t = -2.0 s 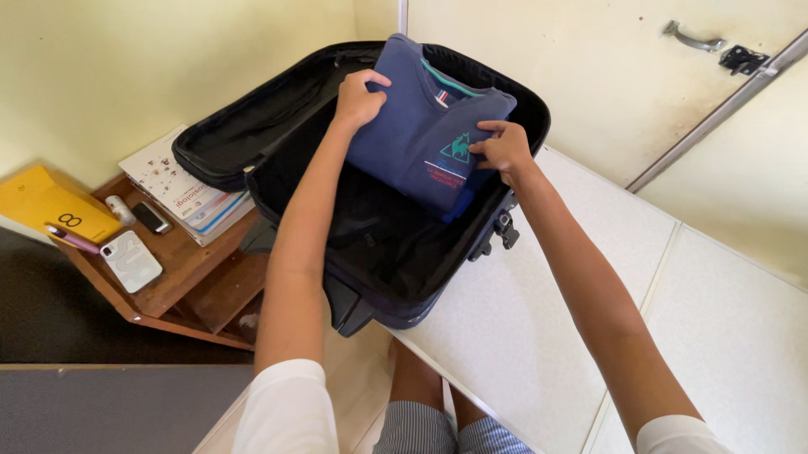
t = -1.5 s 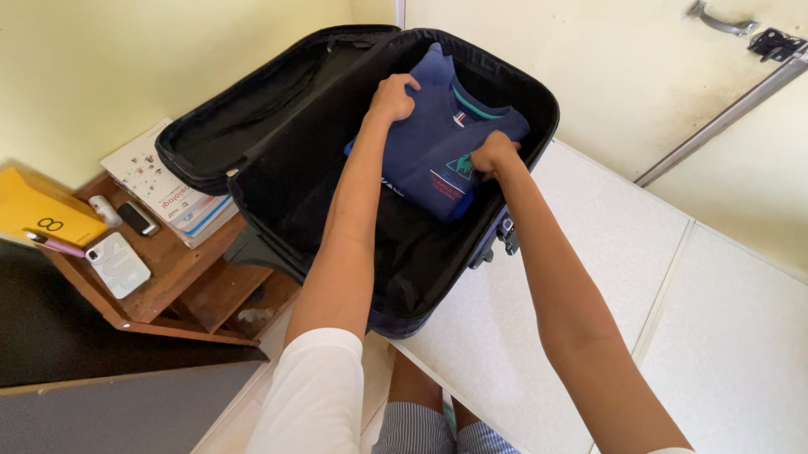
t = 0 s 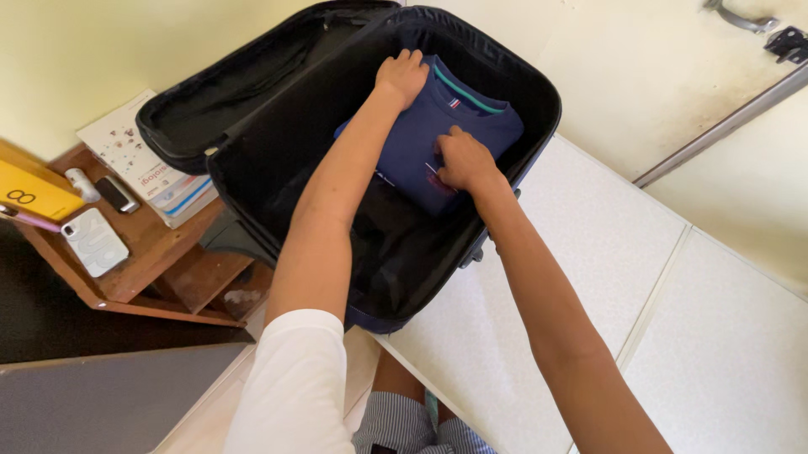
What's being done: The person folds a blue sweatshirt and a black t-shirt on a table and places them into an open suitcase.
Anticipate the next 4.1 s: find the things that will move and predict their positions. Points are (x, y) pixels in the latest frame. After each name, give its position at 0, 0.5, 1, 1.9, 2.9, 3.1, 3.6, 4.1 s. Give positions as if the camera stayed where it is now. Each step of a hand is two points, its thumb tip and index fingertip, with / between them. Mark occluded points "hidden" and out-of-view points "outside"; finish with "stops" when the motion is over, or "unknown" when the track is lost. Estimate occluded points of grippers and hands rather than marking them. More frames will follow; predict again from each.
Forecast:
left hand: (412, 84)/(419, 72) (386, 132)/(402, 102) (395, 138)/(397, 128) (435, 282)/(427, 280) (498, 444)/(498, 439) (507, 439)/(508, 431) (531, 446)/(530, 438) outside
right hand: (444, 172)/(439, 152) (443, 182)/(435, 159) (454, 188)/(437, 161) (493, 310)/(497, 306) (599, 451)/(603, 444) outside outside outside

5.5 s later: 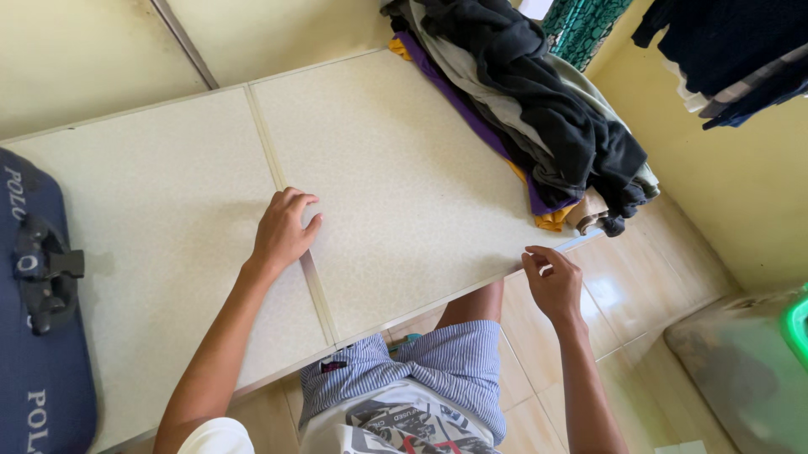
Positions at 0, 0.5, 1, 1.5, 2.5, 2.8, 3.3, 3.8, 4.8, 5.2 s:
black Mona Lisa print sweatshirt: (537, 95) (537, 95) (537, 95) (526, 45) (407, 109) (391, 125) (415, 129) (403, 136) (239, 175) (244, 170)
left hand: (320, 217)/(315, 203) (386, 123)/(384, 100) (450, 44)/(472, 11) (467, 31)/(494, 5) (369, 72)/(382, 60) (358, 111)/(375, 78) (422, 150)/(432, 119) (412, 158)/(409, 120) (259, 197)/(219, 170) (261, 194)/(220, 164)
right hand: (527, 256)/(529, 248) (559, 175)/(572, 158) (537, 108)/(567, 77) (536, 103)/(555, 82) (446, 155)/(459, 132) (432, 177)/(447, 145) (439, 180)/(440, 131) (429, 181)/(443, 130) (323, 176)/(336, 152) (319, 172)/(326, 144)

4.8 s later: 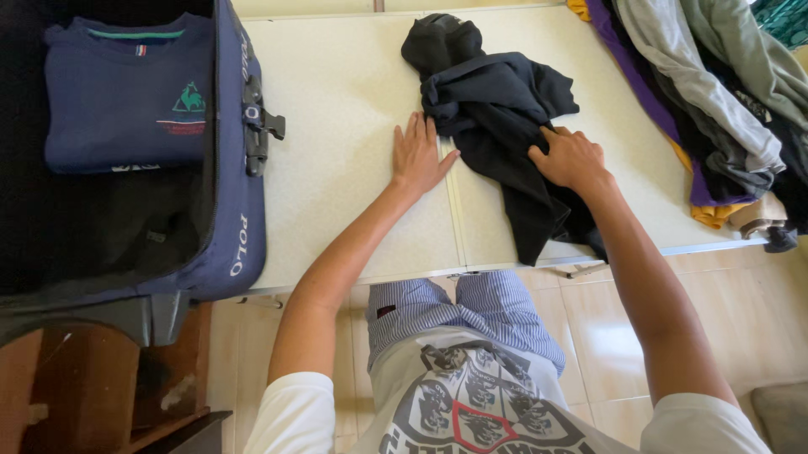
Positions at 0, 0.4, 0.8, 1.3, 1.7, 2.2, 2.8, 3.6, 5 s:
black Mona Lisa print sweatshirt: (502, 129) (505, 126) (493, 131) (473, 116) (482, 95) (476, 76) (470, 53) (457, 46) (457, 30)
left hand: (457, 153)/(426, 116) (464, 150)/(433, 111) (491, 123)/(451, 79) (462, 122)/(482, 62) (431, 100)/(462, 38) (396, 90)/(402, 50) (394, 83)/(403, 59) (395, 72)/(410, 54) (411, 81)/(421, 56)
right hand: (531, 150)/(544, 129) (523, 144)/(535, 118) (505, 144)/(498, 114) (545, 93)/(546, 64) (542, 106)/(535, 50) (557, 76)/(552, 55) (547, 46)/(546, 19) outside outside

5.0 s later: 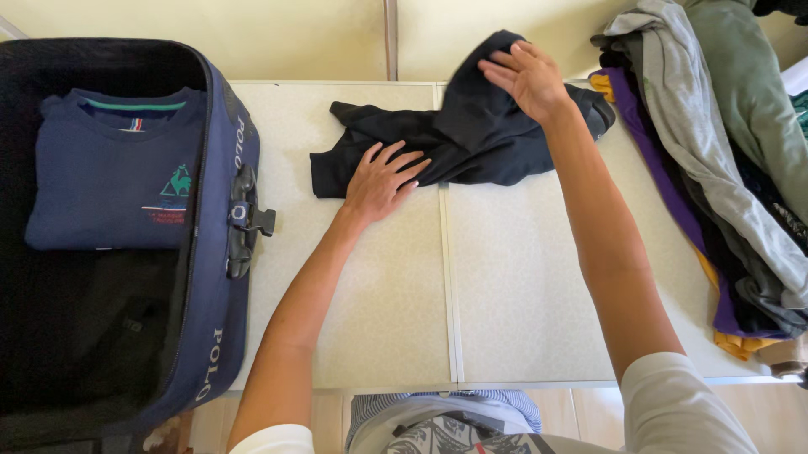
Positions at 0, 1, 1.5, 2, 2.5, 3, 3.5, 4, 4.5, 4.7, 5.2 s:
black Mona Lisa print sweatshirt: (467, 139) (484, 159) (483, 204) (477, 202) (467, 178) (472, 166) (475, 172) (479, 198) (483, 191) (480, 196) (482, 209)
left hand: (415, 185)/(428, 161) (417, 189)/(419, 153) (404, 275)/(393, 241) (392, 213)/(386, 190) (389, 186)/(367, 159) (394, 174)/(377, 162) (395, 176)/(388, 170) (405, 226)/(414, 230) (374, 232)/(361, 196) (372, 242)/(357, 206) (435, 298)/(426, 273)
right hand: (520, 47)/(510, 42) (581, 162)/(573, 160) (588, 269)/(593, 254) (580, 227)/(593, 203) (564, 189)/(577, 168) (568, 179)/(579, 171) (607, 213)/(617, 212) (653, 262)/(623, 250) (576, 228)/(584, 205) (586, 241)/(590, 221) (606, 271)/(602, 256)

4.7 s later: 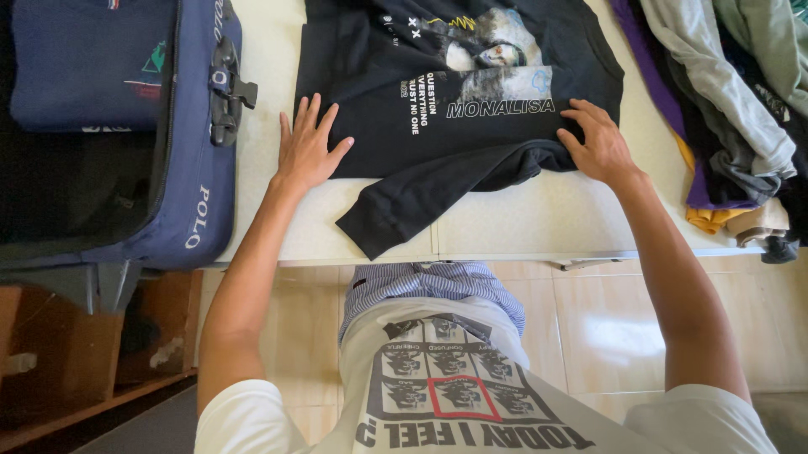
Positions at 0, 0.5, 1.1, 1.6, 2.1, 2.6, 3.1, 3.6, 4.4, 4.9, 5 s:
black Mona Lisa print sweatshirt: (457, 88) (458, 97) (461, 104) (495, 104) (493, 104) (510, 108) (523, 104) (513, 96) (495, 90) (482, 89) (481, 93)
left hand: (349, 141)/(332, 104) (413, 189)/(404, 167) (506, 163)/(499, 153) (599, 173)/(591, 169) (575, 188)/(600, 162) (644, 187)/(651, 178) (657, 211)/(677, 155) (577, 174)/(585, 144) (405, 165)/(387, 124) (405, 180)/(396, 140) (406, 181)/(396, 141)
right hand: (562, 134)/(567, 114) (579, 159)/(576, 144) (603, 174)/(605, 161) (608, 212)/(608, 172) (671, 222)/(672, 206) (749, 240)/(722, 235) (705, 287)/(692, 291) (643, 175)/(659, 160) (625, 208)/(631, 175) (610, 127)/(616, 117) (592, 125)/(604, 94)

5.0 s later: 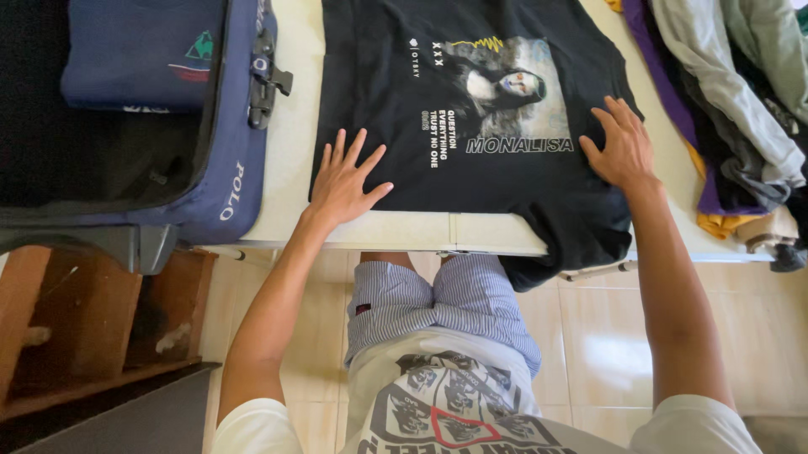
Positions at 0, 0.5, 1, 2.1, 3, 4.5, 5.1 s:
black Mona Lisa print sweatshirt: (470, 101) (465, 122) (483, 127) (473, 128) (465, 139) stops
left hand: (391, 187)/(383, 146) (373, 207)/(361, 161) (359, 40)/(344, 20) (371, 37)/(349, 3) (363, 46)/(341, 12) (535, 96)/(531, 59) (391, 75)/(369, 37)
right hand: (582, 138)/(596, 107) (570, 173)/(593, 141) (543, 117)/(564, 88) (533, 113)/(554, 77) (431, 63)/(442, 27) (563, 69)/(596, 36) (567, 76)/(600, 44)

